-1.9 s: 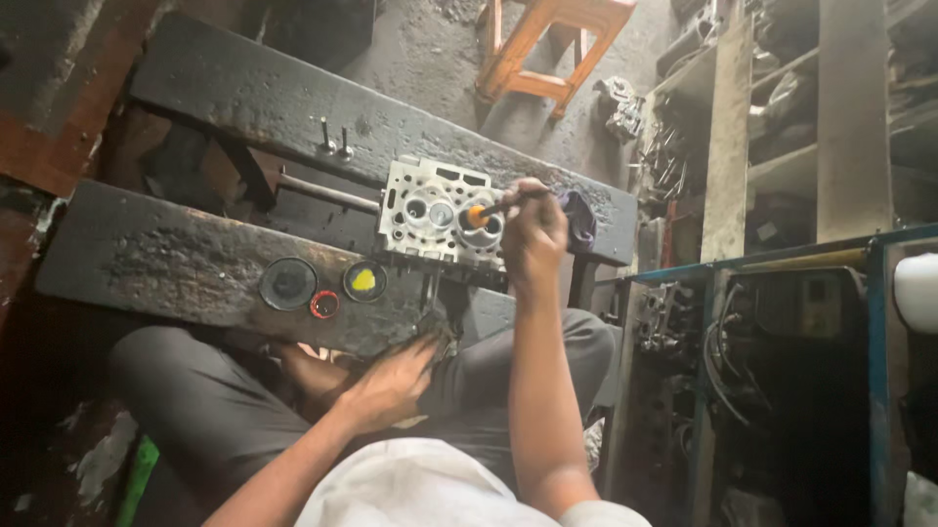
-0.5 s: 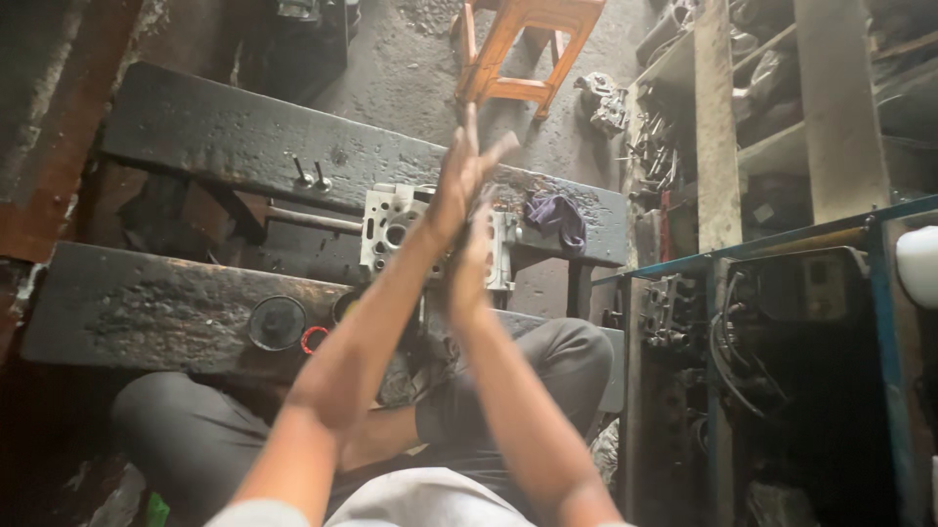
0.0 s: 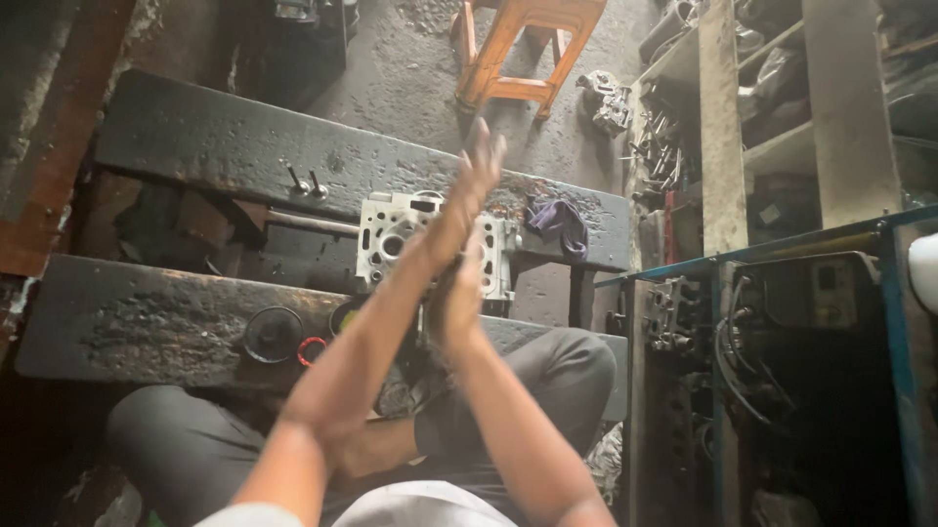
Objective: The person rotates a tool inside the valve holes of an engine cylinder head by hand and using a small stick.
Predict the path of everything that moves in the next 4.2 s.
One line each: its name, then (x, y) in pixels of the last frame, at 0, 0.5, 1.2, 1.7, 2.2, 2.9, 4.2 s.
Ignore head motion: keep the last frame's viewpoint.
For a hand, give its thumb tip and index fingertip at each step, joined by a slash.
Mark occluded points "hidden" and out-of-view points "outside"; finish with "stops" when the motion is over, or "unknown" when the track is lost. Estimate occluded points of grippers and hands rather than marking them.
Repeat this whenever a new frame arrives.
dark valve lapping stick with orange suction cup: (462, 249) (473, 243) (469, 250) (461, 240) (476, 237) (467, 227) (465, 242)
left hand: (465, 176)/(472, 135) (489, 237)/(480, 175) (450, 181)/(455, 144) (464, 186)/(462, 142) (487, 194)/(476, 139) (511, 206)/(467, 153) (357, 376)/(330, 344)
right hand: (498, 216)/(495, 184) (522, 194)/(513, 172) (492, 232)/(498, 199) (489, 218)/(482, 191) (489, 213)/(491, 177) (513, 173)/(511, 144) (456, 248)/(475, 240)

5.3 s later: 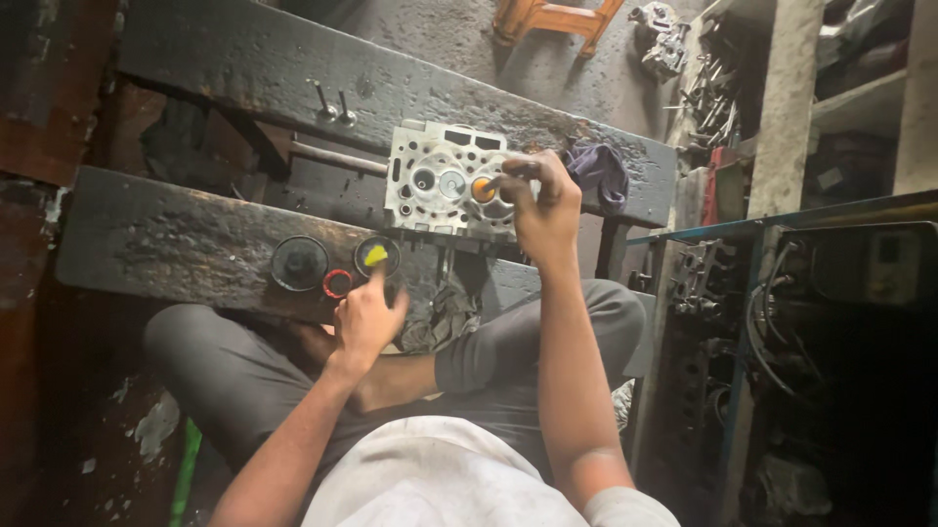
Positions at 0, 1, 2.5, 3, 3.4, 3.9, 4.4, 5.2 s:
dark valve lapping stick with orange suction cup: (507, 180) (512, 179) (508, 178) (504, 179) (507, 179) (508, 178) (519, 165) (502, 176)
left hand: (406, 291)/(385, 254) (454, 227)/(473, 176) (344, 321)/(322, 282) (346, 325)/(332, 278) (347, 318)/(339, 273) (397, 289)/(380, 241) (484, 242)/(473, 193) (450, 327)/(447, 312)
right hand: (502, 176)/(516, 167) (508, 178)/(511, 169) (484, 175)/(514, 180) (501, 175)/(522, 150) (501, 179)/(523, 154) (507, 179)/(525, 150) (520, 167)/(526, 145) (477, 178)/(502, 175)

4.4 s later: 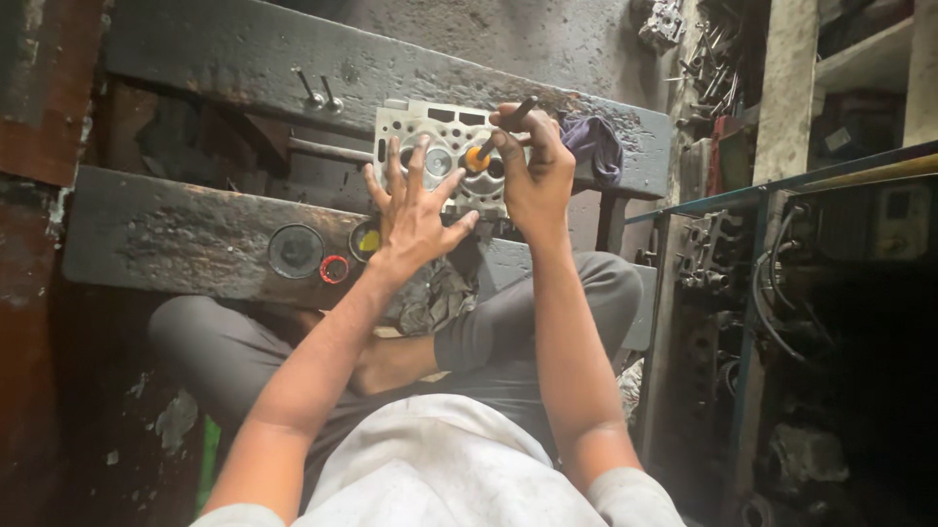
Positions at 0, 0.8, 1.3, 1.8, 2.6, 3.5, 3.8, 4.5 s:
dark valve lapping stick with orange suction cup: (498, 135) (486, 150) (488, 153) (493, 149) (489, 155) (503, 157) (485, 155) (499, 165)
left hand: (473, 220)/(460, 171) (449, 311)/(445, 296) (468, 251)/(445, 190) (467, 241)/(455, 184) (442, 306)/(437, 276) (519, 111)/(507, 52) (458, 79)/(524, 50) (509, 167)/(473, 106)
right hand: (499, 137)/(504, 114) (461, 154)/(486, 150) (495, 136)/(490, 126) (504, 136)/(498, 122) (518, 84)/(508, 135) (537, 115)/(521, 89) (517, 119)/(497, 86) (562, 64)/(569, 38)

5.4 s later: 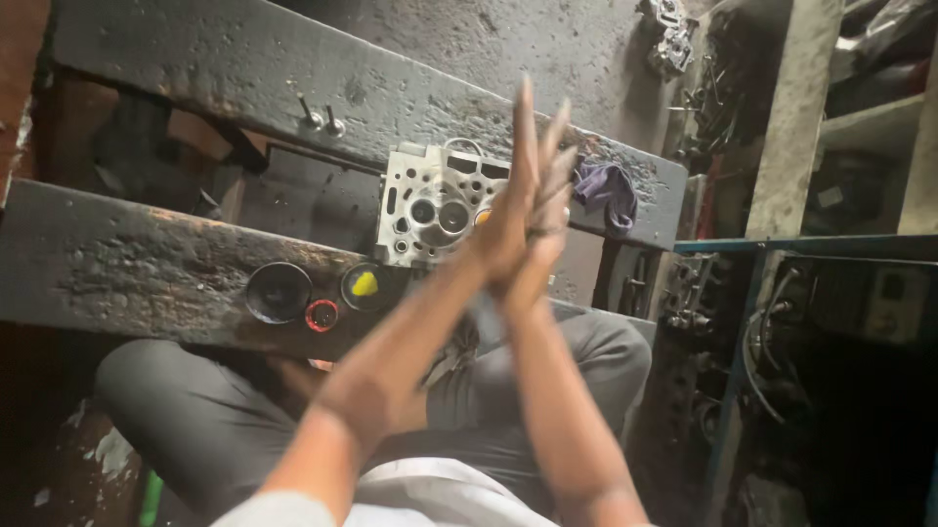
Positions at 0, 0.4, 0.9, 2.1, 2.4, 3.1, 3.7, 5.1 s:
left hand: (542, 167)/(522, 93) (544, 245)/(522, 184) (566, 130)/(549, 28) (528, 157)/(559, 80) (571, 297)/(545, 188) (564, 168)/(549, 79) (381, 348)/(351, 296) (380, 330)/(359, 280)
right hand: (560, 194)/(568, 146) (570, 184)/(576, 144) (552, 199)/(551, 140) (562, 193)/(528, 149) (603, 130)/(619, 94) (556, 193)/(553, 146) (527, 247)/(532, 215) (511, 238)/(536, 224)

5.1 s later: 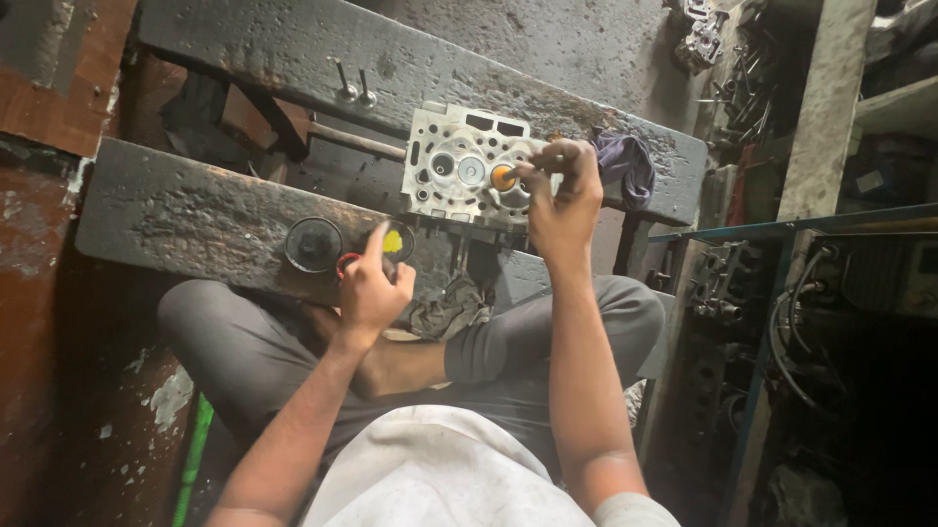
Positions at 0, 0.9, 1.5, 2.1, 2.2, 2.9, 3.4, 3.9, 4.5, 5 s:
dark valve lapping stick with orange suction cup: (529, 168) (530, 169) (531, 164) (530, 164) (526, 171) (526, 171) (527, 198) (535, 173) (539, 177) (546, 184)
left hand: (406, 266)/(389, 219) (397, 227)/(402, 177) (476, 208)/(486, 168) (474, 207)/(489, 163) (475, 207)/(488, 163) (460, 224)/(472, 182) (456, 325)/(461, 301) (549, 95)/(574, 49) (571, 203)/(578, 95) (589, 236)/(562, 137)
right hand: (524, 161)/(547, 148) (527, 164)/(537, 149) (534, 157)/(541, 142) (519, 157)/(541, 154) (524, 161)/(537, 148) (519, 167)/(537, 155) (504, 176)/(557, 119) (568, 152)/(547, 128) (590, 114)/(611, 91) (626, 102)/(636, 78)

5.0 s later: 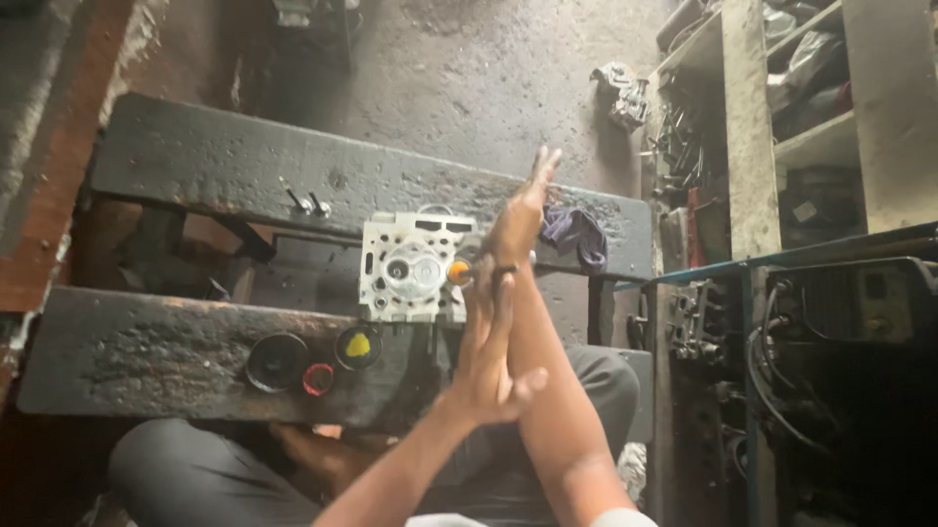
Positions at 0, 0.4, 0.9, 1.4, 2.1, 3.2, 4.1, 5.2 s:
dark valve lapping stick with orange suction cup: (485, 269) (486, 276) (474, 262) (484, 269) (482, 261) (468, 265) (470, 255) (476, 264)
left hand: (531, 317)/(482, 238) (523, 329)/(481, 242) (511, 297)/(460, 228) (455, 235)/(483, 185) (524, 310)/(470, 225) (457, 207)/(488, 159) (477, 356)/(449, 303) (484, 260)/(464, 180)
right hand: (544, 183)/(552, 156) (528, 180)/(569, 150) (540, 193)/(555, 156) (515, 231)/(522, 193) (532, 189)/(542, 152) (505, 215)/(499, 179) (544, 172)/(510, 154) (516, 213)/(521, 179)

